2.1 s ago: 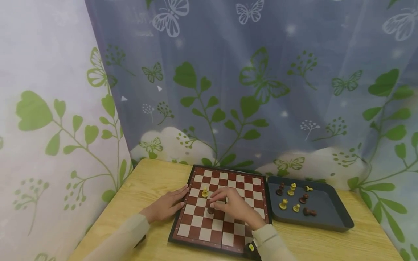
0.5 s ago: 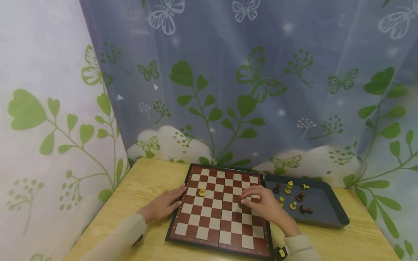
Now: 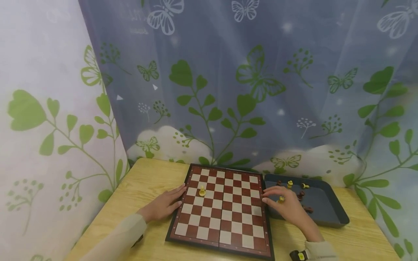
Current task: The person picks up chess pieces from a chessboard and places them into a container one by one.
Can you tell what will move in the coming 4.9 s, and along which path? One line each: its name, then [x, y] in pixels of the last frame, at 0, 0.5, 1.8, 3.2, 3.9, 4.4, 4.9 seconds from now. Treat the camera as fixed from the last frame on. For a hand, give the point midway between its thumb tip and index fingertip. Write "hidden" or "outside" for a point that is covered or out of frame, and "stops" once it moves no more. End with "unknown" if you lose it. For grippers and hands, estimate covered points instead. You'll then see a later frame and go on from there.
dark brown chess piece: [263, 202] [281, 203] [310, 200] [305, 193] stops
right hand: [259, 195] [279, 196] [306, 192] [304, 182] [284, 172] [250, 174] [218, 177]

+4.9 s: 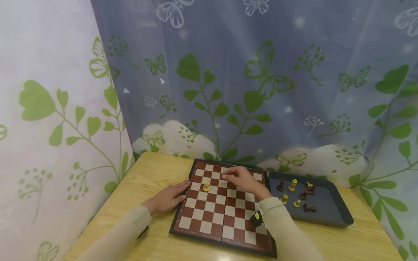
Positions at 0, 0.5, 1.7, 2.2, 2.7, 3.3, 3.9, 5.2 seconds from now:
yellow chess piece: [206, 187] [206, 187] [206, 186] [205, 181] [206, 180] [214, 182] [226, 182] [268, 181]
right hand: [223, 173] [209, 178] [205, 181] [205, 178] [206, 176] [213, 178] [224, 177] [265, 176]

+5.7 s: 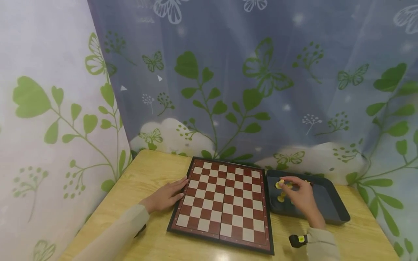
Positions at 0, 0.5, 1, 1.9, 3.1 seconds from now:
yellow chess piece: [280, 184] [295, 190] [304, 193] [319, 195] [319, 197]
right hand: [276, 178] [291, 183] [300, 185] [314, 189] [314, 191]

